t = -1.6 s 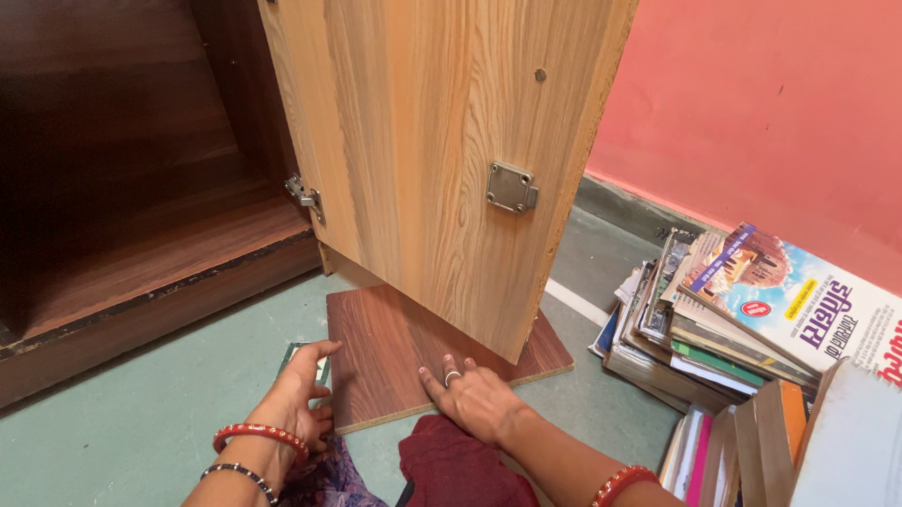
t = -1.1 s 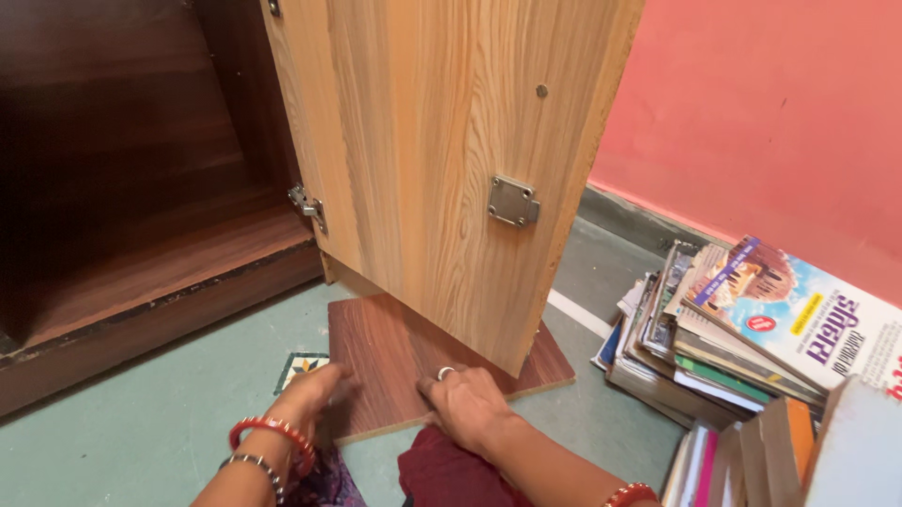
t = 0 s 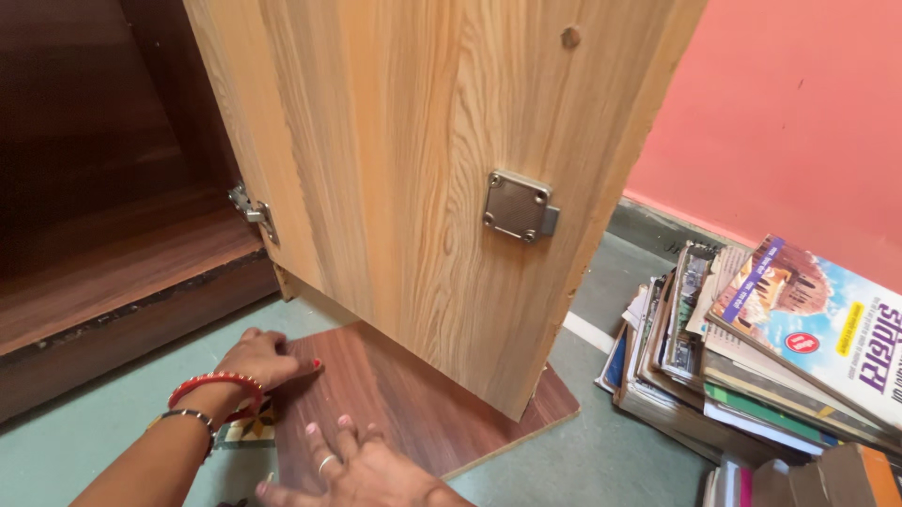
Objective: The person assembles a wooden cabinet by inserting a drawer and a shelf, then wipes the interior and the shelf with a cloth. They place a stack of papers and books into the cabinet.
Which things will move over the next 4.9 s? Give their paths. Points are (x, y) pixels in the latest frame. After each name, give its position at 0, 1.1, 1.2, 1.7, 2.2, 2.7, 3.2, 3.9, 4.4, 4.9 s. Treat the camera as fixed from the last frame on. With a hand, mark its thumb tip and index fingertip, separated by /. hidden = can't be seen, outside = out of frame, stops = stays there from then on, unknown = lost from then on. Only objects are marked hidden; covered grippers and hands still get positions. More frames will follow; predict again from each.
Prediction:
dark brown wooden shelf board: (395, 408) outside outside outside outside outside outside outside outside outside
maroon and black cloth: outside outside outside outside outside outside outside outside (121, 359) outside
left hand: (316, 364)/(279, 339) outside outside (225, 429)/(241, 381) outside outside outside outside outside outside
right hand: (339, 498)/(307, 466) outside outside (301, 440)/(366, 344) outside (199, 469)/(244, 374) unknown

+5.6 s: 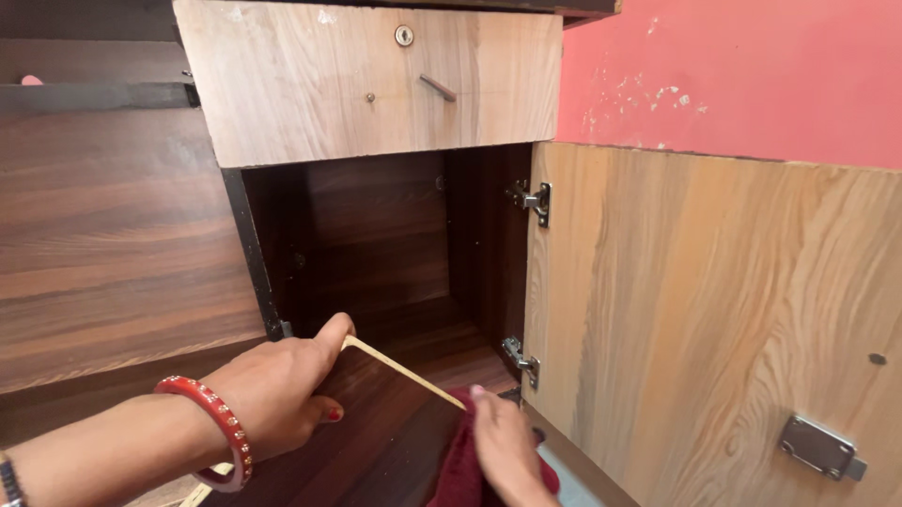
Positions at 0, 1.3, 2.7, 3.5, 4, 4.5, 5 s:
dark brown wooden shelf board: (359, 451) (312, 479) (347, 498) (316, 455) (269, 478) (351, 467) (304, 492)
maroon and black cloth: (472, 458) (353, 477) (508, 438) (400, 432) (344, 446) (422, 506) (362, 458)
left hand: (335, 415)/(336, 343) (305, 442)/(326, 362) (337, 429)/(331, 387) (292, 358)/(285, 346) (296, 345)/(301, 341) (340, 350)/(341, 325) (304, 312)/(326, 322)
right hand: (480, 389)/(478, 414) (370, 335)/(357, 382) (591, 365)/(534, 364) (384, 439)/(408, 412) (297, 395)/(325, 379) (414, 483)/(429, 482) (337, 405)/(334, 404)

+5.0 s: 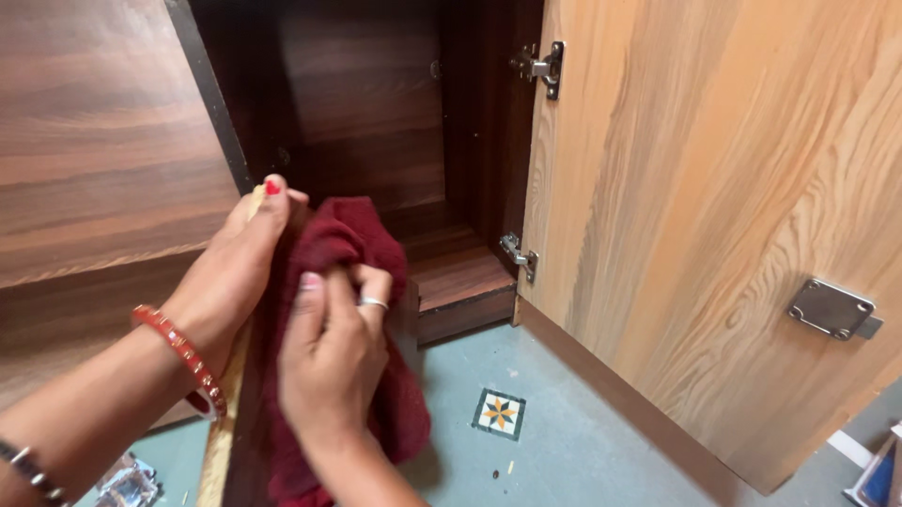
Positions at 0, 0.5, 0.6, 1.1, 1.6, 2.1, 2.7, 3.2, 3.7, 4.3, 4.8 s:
dark brown wooden shelf board: (289, 380) (304, 369) (302, 355) (306, 372) (281, 357) (346, 369) (310, 364) (300, 376) (328, 358) (298, 409) (280, 429)
maroon and black cloth: (345, 338) (379, 403) (330, 383) (392, 440) (359, 333) (421, 419) (415, 403) (353, 338) (439, 377) (444, 390) (508, 430)
left hand: (271, 185)/(303, 205) (268, 198)/(289, 209) (265, 181)/(288, 191) (256, 192)/(279, 203) (277, 207)/(296, 220) (324, 256)/(343, 247) (250, 265)/(275, 254) (269, 256)/(295, 255) (295, 278)/(311, 261) (265, 324)/(290, 291) (206, 382)/(244, 314)
right hand: (320, 293)/(318, 296) (360, 366)/(360, 371) (300, 358)/(305, 360) (399, 390)/(401, 388) (344, 279)/(345, 288) (391, 409)/(404, 393) (415, 358)/(424, 347) (300, 340)/(321, 285) (426, 382)/(439, 369) (415, 326)/(402, 288) (499, 402)/(490, 358)

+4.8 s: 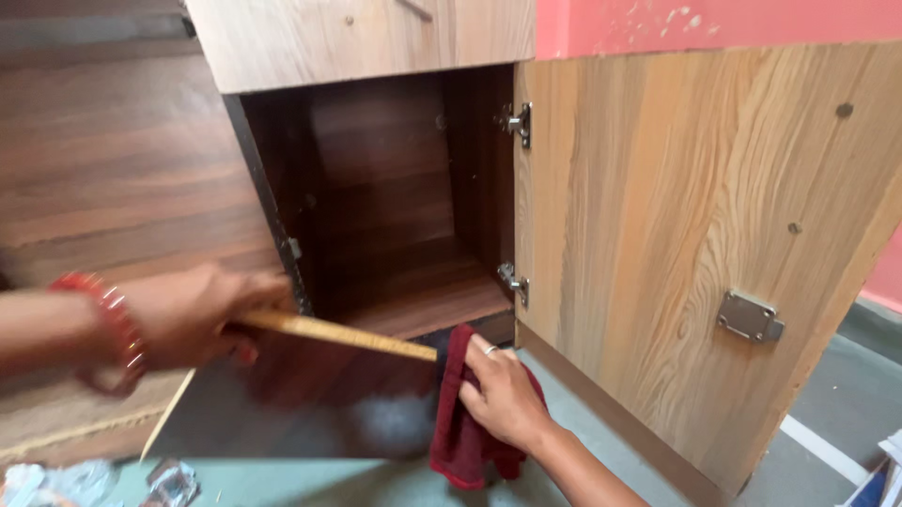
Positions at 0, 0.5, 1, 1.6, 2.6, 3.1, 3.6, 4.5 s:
dark brown wooden shelf board: (303, 394) (363, 399) (342, 430) (357, 411) (328, 423) (329, 422) (354, 428) (335, 431)
maroon and black cloth: (472, 408) (473, 448) (507, 446) (486, 411) (402, 450) (386, 422) (408, 442) (386, 448)
left hand: (258, 356)/(281, 315) (291, 290)/(272, 282) (251, 328)/(241, 321) (336, 349)/(354, 332) (309, 303)/(317, 330) (307, 275)/(311, 317) (357, 302)/(341, 330) (348, 320)/(314, 338)
right hand: (466, 388)/(458, 354) (469, 453)/(467, 418) (504, 409)/(491, 388) (520, 348)/(488, 322) (381, 430)/(375, 413) (367, 395)/(355, 384) (398, 444)/(400, 452) (361, 418)/(367, 417)

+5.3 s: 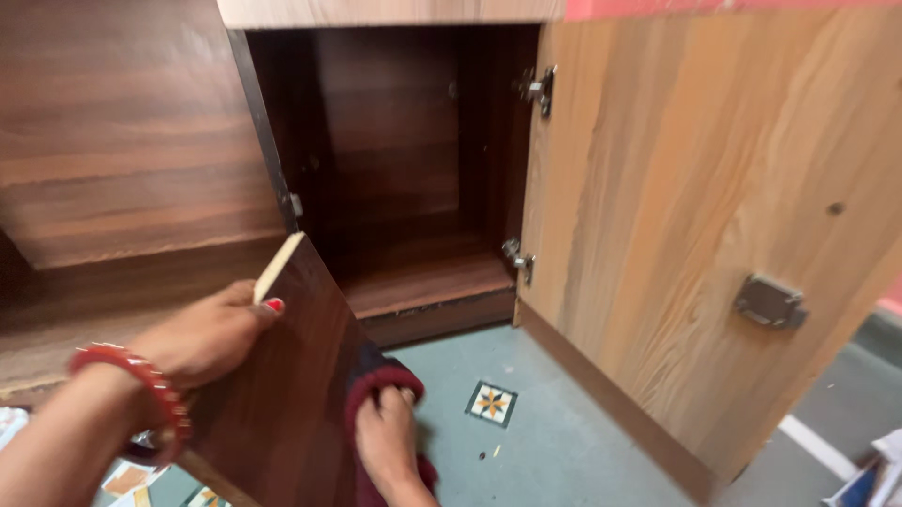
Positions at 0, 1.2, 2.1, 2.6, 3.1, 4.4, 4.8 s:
dark brown wooden shelf board: (293, 394) (277, 357) (304, 392) (284, 367) (306, 354) (308, 406) (301, 428)
maroon and black cloth: (383, 415) (316, 459) (399, 422) (339, 370) (344, 363) (390, 343) (452, 407)
left hand: (275, 307)/(275, 304) (248, 295)/(275, 299) (296, 264)/(284, 281) (284, 273)/(296, 280) (296, 241)/(294, 260) (312, 406)/(302, 299) (227, 482)/(218, 345)
right hand: (364, 378)/(367, 379) (270, 469)/(280, 419) (384, 389)/(377, 378) (325, 366)/(318, 338) (338, 341)/(335, 305) (379, 315)/(374, 277) (457, 372)/(454, 350)

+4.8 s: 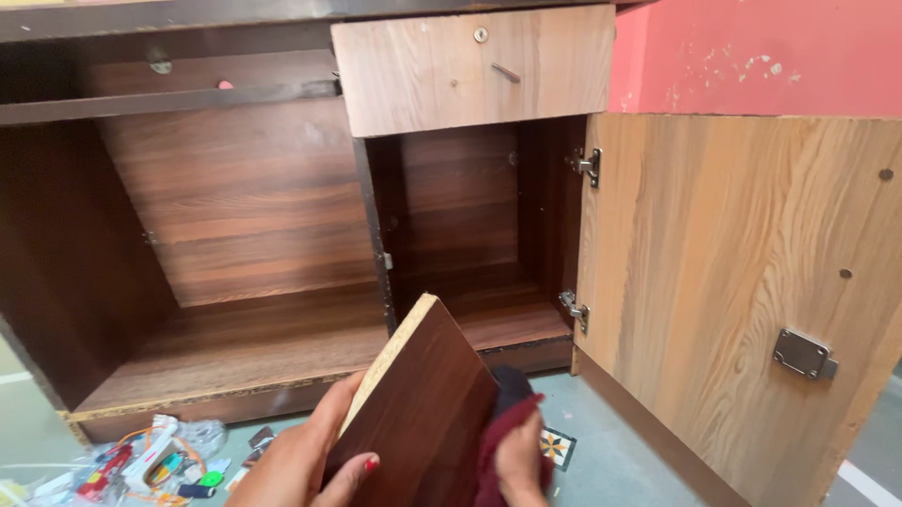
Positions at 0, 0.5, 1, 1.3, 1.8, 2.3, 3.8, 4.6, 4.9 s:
dark brown wooden shelf board: (416, 422) (389, 489) (396, 481) (388, 505) (408, 499) outside (407, 500) (438, 488) (448, 484)
maroon and black cloth: (510, 430) (501, 403) (487, 426) (467, 437) (502, 428) (434, 430) (489, 433) (421, 363) (405, 456)
left hand: (371, 454)/(364, 363) (372, 442)/(376, 400) (361, 500)/(352, 459) (362, 490)/(346, 459) (358, 491)/(344, 454) (344, 495)/(324, 465) (352, 497)/(337, 460) (354, 493)/(338, 451) (348, 496)/(323, 475)
right hand: (514, 400)/(512, 382) (440, 398)/(453, 414) (448, 399)/(459, 417) (390, 427)/(406, 431) (505, 368)/(519, 376) (332, 418)/(358, 421) (455, 447)/(458, 404) (400, 432)/(412, 367) outside/(362, 428)

